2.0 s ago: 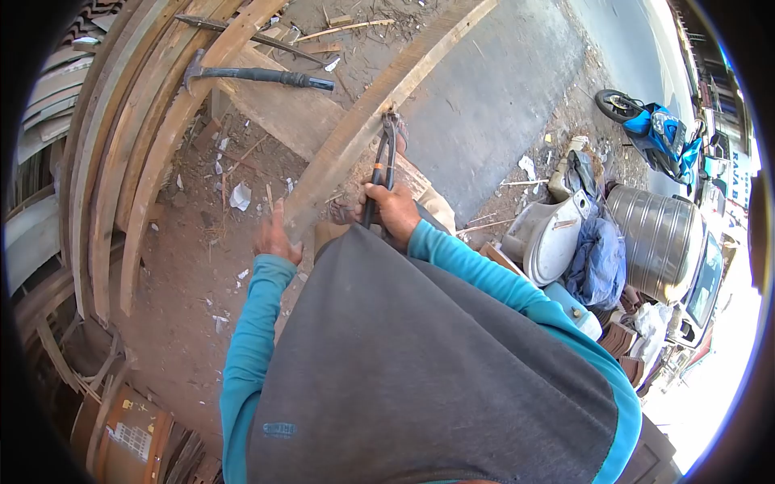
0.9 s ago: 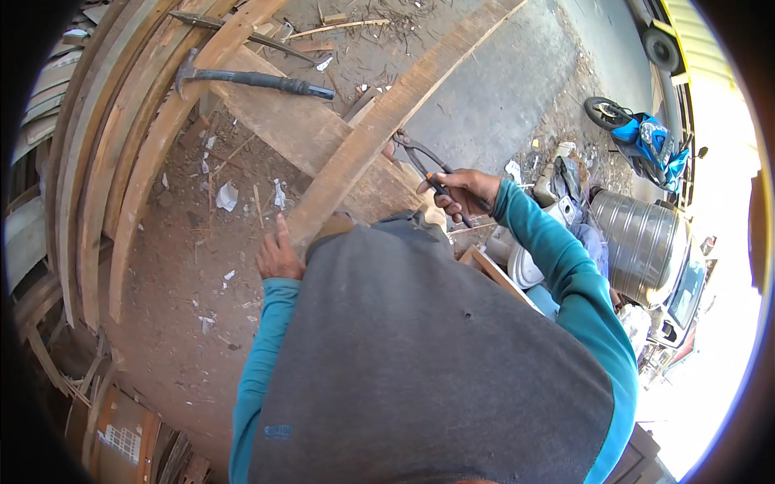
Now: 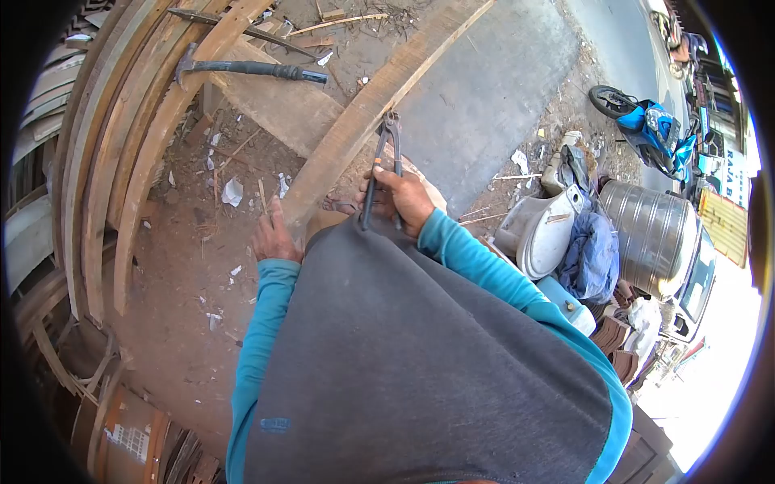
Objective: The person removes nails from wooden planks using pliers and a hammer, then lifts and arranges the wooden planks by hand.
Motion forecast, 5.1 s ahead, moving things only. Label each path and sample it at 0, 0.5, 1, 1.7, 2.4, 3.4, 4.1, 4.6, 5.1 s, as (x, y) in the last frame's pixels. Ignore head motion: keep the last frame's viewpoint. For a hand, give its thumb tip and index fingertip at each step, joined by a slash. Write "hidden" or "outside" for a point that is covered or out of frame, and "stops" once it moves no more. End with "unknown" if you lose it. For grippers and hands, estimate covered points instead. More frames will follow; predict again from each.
black pincer pliers: (384, 163) (423, 149) (417, 129) (428, 103) (414, 103) (392, 204) (400, 200) (398, 202) (388, 206)
long wooden plank with nail holes: (378, 99) (383, 91) (383, 86) (381, 83) (395, 53) (415, 38) (414, 27) (422, 25) (373, 76)
left hand: (293, 237)/(274, 197) (290, 235)/(274, 197) (293, 238)/(273, 197) (290, 241)/(270, 193) (280, 233)/(274, 194) (282, 227)/(259, 204) (278, 218)/(246, 196) (280, 219)/(250, 197) (288, 227)/(269, 199)
right hand: (379, 166)/(371, 175) (435, 146)/(423, 162) (439, 152)/(443, 129) (470, 102)/(466, 97) (428, 118)/(440, 117) (400, 229)/(390, 228) (411, 232)/(405, 231) (409, 233)/(405, 234) (384, 243)/(376, 241)

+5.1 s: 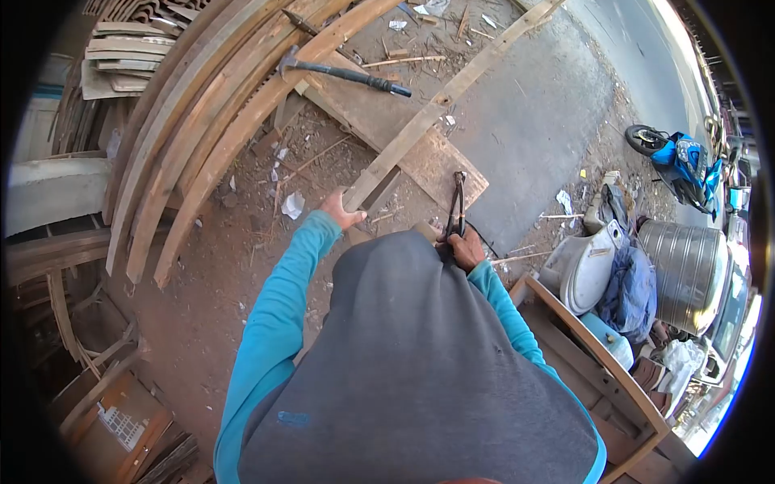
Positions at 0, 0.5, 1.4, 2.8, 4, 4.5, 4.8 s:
black pincer pliers: (457, 206) (436, 213) (437, 188) (443, 203) (408, 209) (403, 208) (393, 209)
long wooden plank with nail holes: (448, 94) (469, 74) (481, 68) (495, 51) (437, 101) (420, 121) (411, 126)
left hand: (364, 216)/(347, 191) (365, 219)/(352, 188) (367, 216)/(342, 197) (355, 205)/(330, 185) (355, 218)/(332, 192) (357, 217)/(336, 190) (360, 203)/(338, 186)
right hand: (451, 238)/(443, 239) (430, 238)/(424, 239) (442, 219)/(438, 218) (447, 227)/(438, 218) (430, 226)/(415, 217) (411, 221)/(411, 238) (396, 225)/(396, 241)

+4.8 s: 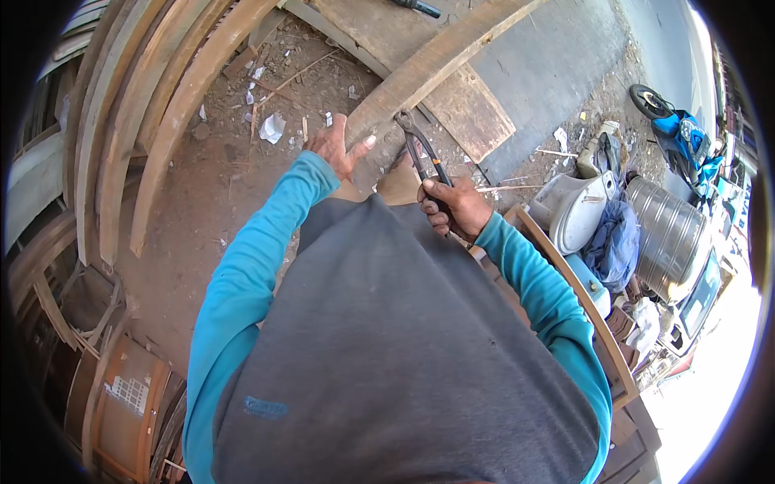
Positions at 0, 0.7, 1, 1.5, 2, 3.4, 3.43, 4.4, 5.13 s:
black pincer pliers: (423, 160) (407, 154) (401, 158) (504, 197) (450, 153) (306, 158) (306, 160) (310, 160) (327, 174)
claw hammer: (418, 6) (418, 6) (418, 6) (418, 6) (418, 6) (395, 61) (402, 68) (440, 150) (461, 190)
long wooden plank with nail holes: (442, 54) (416, 76) (413, 79) (527, 16) (527, 24) (478, 25) (481, 23) (479, 20) (483, 17)
left hand: (374, 145)/(342, 120) (368, 144)/(336, 117) (369, 141)/(337, 117) (371, 145)/(359, 118) (381, 167)/(363, 143) (315, 151)/(316, 147) (315, 151)/(318, 147) (306, 148)/(319, 140) (299, 148)/(304, 139)
right hand: (427, 180)/(424, 198) (401, 188)/(396, 203) (390, 188)/(385, 200) (484, 215)/(477, 209) (455, 193)/(457, 174) (463, 119)/(462, 109) (470, 128)/(469, 120) (454, 173)/(470, 166) (473, 216)/(484, 205)

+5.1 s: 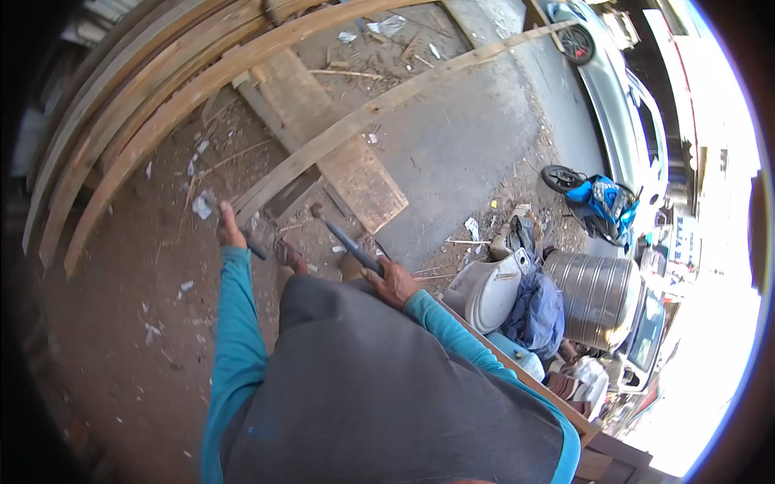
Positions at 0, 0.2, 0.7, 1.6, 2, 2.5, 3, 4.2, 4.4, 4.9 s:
black pincer pliers: (242, 236) (231, 237) (280, 218) (360, 190) (381, 176) (418, 125) (452, 65) (370, 86) (386, 79) (386, 79)
claw hammer: (348, 242) (362, 260) (450, 240) (479, 220) (495, 188) (490, 122) (507, 47) (440, 106) (431, 91) (402, 73)
long wooden plank with nail holes: (381, 105) (380, 105) (492, 56) stops
left hand: (223, 205)/(228, 203) (217, 210)/(214, 207) (333, 251)/(324, 263) (422, 193)/(403, 195) (436, 167)/(419, 172) (486, 111)/(473, 113) (517, 38)/(499, 40) (416, 62)/(402, 64) (432, 56)/(414, 53) (486, 54)/(467, 50)
right hand: (364, 273)/(376, 267) (391, 288)/(397, 278) (494, 268)/(491, 266) (525, 228)/(517, 241) (534, 186)/(528, 198) (546, 119)/(538, 128) (540, 42)/(539, 51) (478, 81)/(475, 80) (480, 78)/(477, 74) (506, 110)/(504, 115)

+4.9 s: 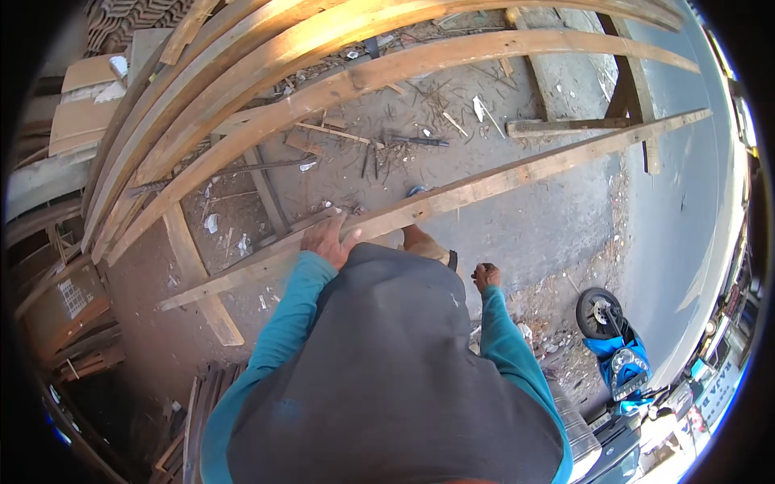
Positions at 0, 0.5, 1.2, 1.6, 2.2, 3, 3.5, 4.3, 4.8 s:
long wooden plank with nail holes: (418, 208) (404, 214) (431, 199) (443, 201) (405, 223) (361, 227) (386, 219) (349, 235) (399, 218)
left hand: (356, 236)/(341, 216) (352, 233)/(343, 210) (343, 255)/(337, 214) (344, 258)/(341, 215) (331, 264)/(334, 226) (334, 246)/(324, 206) (365, 251)/(360, 216) (254, 204)/(249, 193) (130, 181)/(140, 184)
right hand: (478, 264)/(477, 265) (461, 273)/(462, 273) (442, 267)/(446, 266) (474, 237)/(463, 236) (484, 200)/(476, 199) (543, 187)/(525, 193) (557, 158)/(545, 163) (524, 189)/(508, 181) (480, 243)/(481, 250)

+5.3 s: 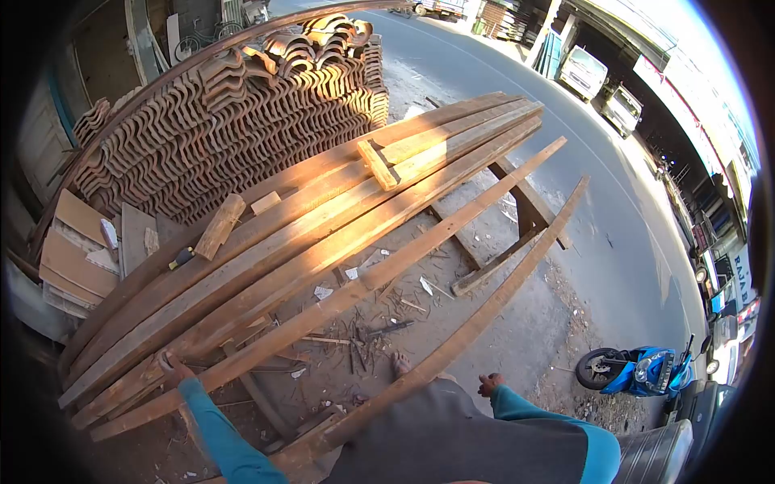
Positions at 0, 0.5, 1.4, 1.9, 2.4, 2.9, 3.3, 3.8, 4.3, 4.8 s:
long reddish wooden plank: (345, 298) (345, 298) (337, 303) (357, 332) (381, 323) (377, 344) (375, 348) (389, 350) (392, 356) (381, 363)
steel rebar crowbar: (230, 368) (239, 354) (221, 378) stops
short wooden block: (377, 166) (377, 166) (377, 166) (377, 166) (377, 166) (377, 166) (377, 166) (375, 164) (366, 145) (364, 150)
long pale grey wooden plank: (297, 234) (297, 234) (297, 234) (297, 234) (297, 234) (297, 234) (297, 234) (297, 234) (297, 234) (274, 254)
left hand: (164, 352)/(159, 351) (182, 333)/(175, 330) (330, 330)/(307, 296) (357, 352)/(333, 333) (346, 378)/(321, 350) (345, 385)/(325, 364) stops
right hand: (479, 374)/(484, 379) (486, 358)/(488, 362) (485, 343)/(487, 348) (531, 303)/(535, 307) (437, 265)/(435, 275) (442, 274)/(434, 281) (435, 275)/(442, 280) (379, 186)/(395, 166) (378, 153)/(379, 139) (346, 211)/(335, 191)

